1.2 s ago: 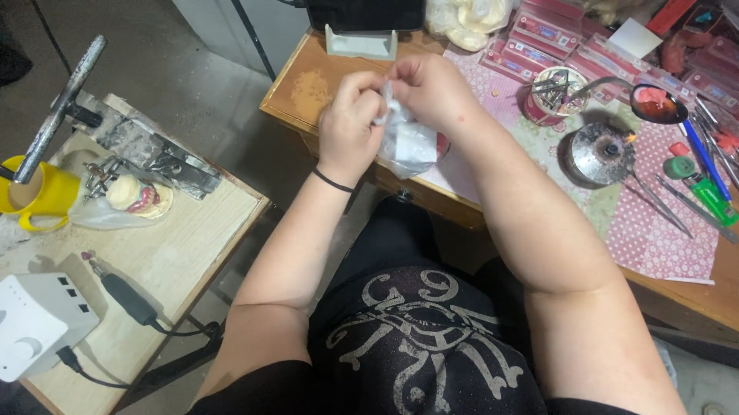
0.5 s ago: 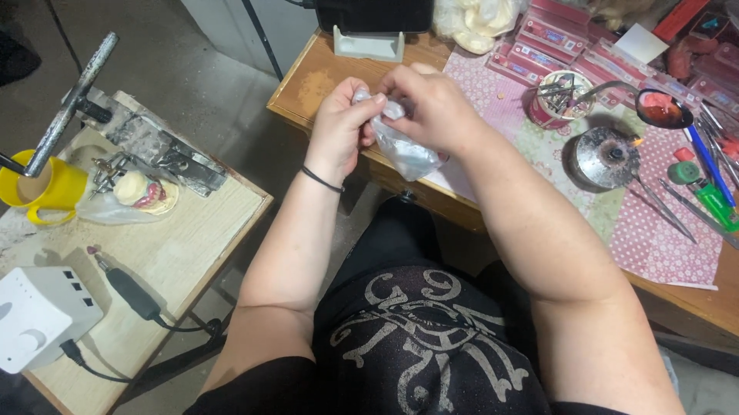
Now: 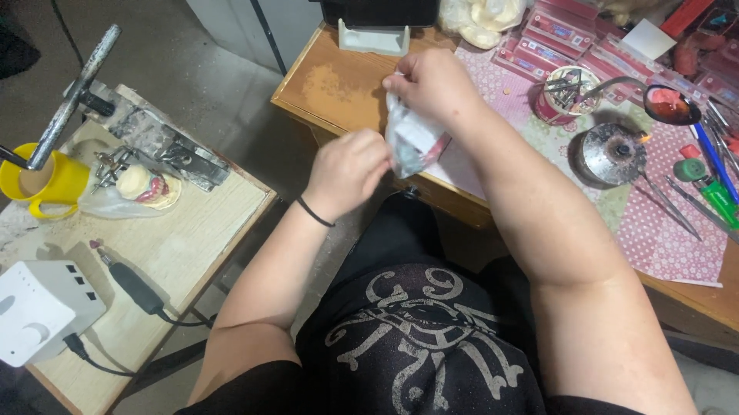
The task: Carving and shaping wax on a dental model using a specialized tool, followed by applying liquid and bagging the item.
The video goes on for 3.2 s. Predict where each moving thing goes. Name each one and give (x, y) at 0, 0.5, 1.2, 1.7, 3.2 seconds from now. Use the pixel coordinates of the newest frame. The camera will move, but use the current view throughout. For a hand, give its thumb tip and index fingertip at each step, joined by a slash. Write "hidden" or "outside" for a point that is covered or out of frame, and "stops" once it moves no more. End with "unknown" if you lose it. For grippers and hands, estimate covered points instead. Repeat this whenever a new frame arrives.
small clear plastic bag with dental model: (413, 138) (392, 141) (342, 213) (250, 264) outside
left hand: (389, 159)/(383, 159) (359, 154)/(365, 164) (373, 234)/(375, 199) (293, 269)/(282, 248) (142, 210)/(98, 200)
right hand: (382, 81)/(399, 91) (365, 171)/(377, 87) (359, 255)/(338, 219) (290, 294)/(238, 264) (244, 276)/(214, 252)

